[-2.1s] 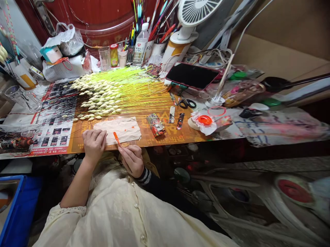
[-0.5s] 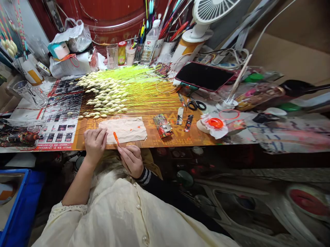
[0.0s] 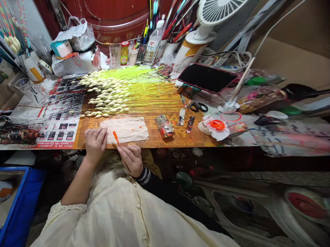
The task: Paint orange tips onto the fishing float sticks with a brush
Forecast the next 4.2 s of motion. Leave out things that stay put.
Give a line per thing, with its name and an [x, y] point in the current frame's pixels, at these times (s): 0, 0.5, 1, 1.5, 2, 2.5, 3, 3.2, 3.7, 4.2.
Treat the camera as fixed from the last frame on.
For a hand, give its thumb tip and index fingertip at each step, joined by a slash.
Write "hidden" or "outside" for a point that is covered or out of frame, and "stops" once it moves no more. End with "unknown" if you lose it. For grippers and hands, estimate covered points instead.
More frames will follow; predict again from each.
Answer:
thin fishing float with cream body: [103, 139] [103, 139] [107, 141] stops

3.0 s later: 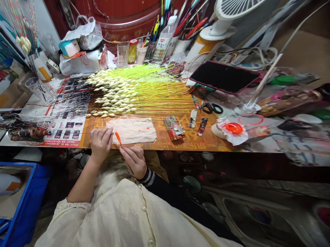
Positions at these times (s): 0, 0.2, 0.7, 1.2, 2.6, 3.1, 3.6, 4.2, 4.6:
orange-tipped paintbrush: [123, 148] [123, 148] [122, 148] [123, 148] hidden hidden [132, 157] [161, 148] [167, 147]
thin fishing float with cream body: [115, 141] [115, 141] [116, 141] [116, 141] outside outside outside hidden hidden
left hand: [112, 135]/[113, 128] [112, 135]/[113, 128] [112, 135]/[113, 128] [112, 135]/[113, 128] outside outside outside [92, 98]/[92, 97] [91, 92]/[92, 93]

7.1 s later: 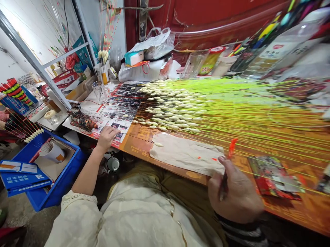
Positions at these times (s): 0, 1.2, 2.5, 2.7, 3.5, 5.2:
orange-tipped paintbrush: [226, 169] outside hidden hidden hidden hidden
thin fishing float with cream body: [158, 144] [169, 136] [177, 136] stops
left hand: [115, 132]/[121, 131] [221, 152]/[229, 148] [222, 150]/[233, 146] stops
right hand: [214, 172]/[229, 161] outside unknown

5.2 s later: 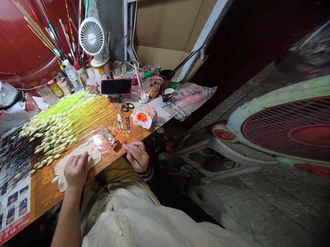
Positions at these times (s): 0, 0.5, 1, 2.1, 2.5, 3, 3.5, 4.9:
orange-tipped paintbrush: hidden hidden [123, 157] [117, 157] [119, 156] [120, 158] [116, 159] [110, 166]

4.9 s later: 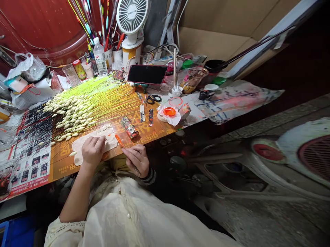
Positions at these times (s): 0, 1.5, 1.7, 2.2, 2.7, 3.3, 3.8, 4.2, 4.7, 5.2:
orange-tipped paintbrush: [126, 151] [119, 154] [116, 154] [114, 154] [116, 153] hidden hidden hidden [115, 155] [110, 157]
left hand: [105, 141]/[106, 137] [94, 147]/[95, 143] [92, 149]/[93, 144] [92, 149]/[93, 145] [92, 149]/[93, 144] [92, 149]/[93, 144] [100, 145]/[101, 140] [99, 145]/[101, 140] [99, 144]/[100, 140] [97, 146]/[98, 142]
right hand: [127, 157]/[124, 150] [120, 163]/[114, 155] stops

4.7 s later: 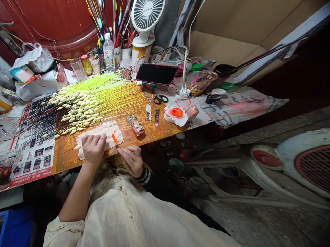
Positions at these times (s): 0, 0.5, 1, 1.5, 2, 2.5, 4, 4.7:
orange-tipped paintbrush: [121, 150] [116, 152] [116, 152] [117, 152] [111, 155] [109, 154] [110, 155] [104, 157]
thin fishing float with cream body: [78, 147] [77, 148] [77, 148] [77, 148] [74, 149] [74, 150] [75, 150] [71, 153]
left hand: [105, 139]/[107, 135] [103, 140]/[104, 137] [103, 140]/[104, 137] [102, 140]/[104, 137] [94, 144]/[95, 140] [94, 145]/[95, 141] [94, 145]/[95, 141] [90, 147]/[91, 143]
right hand: [123, 156]/[119, 149] [119, 159]/[113, 152] [117, 158]/[112, 152] [119, 159]/[115, 151] [116, 163]/[109, 155] [113, 162]/[106, 155] [112, 160]/[106, 154] [108, 163]/[101, 158]

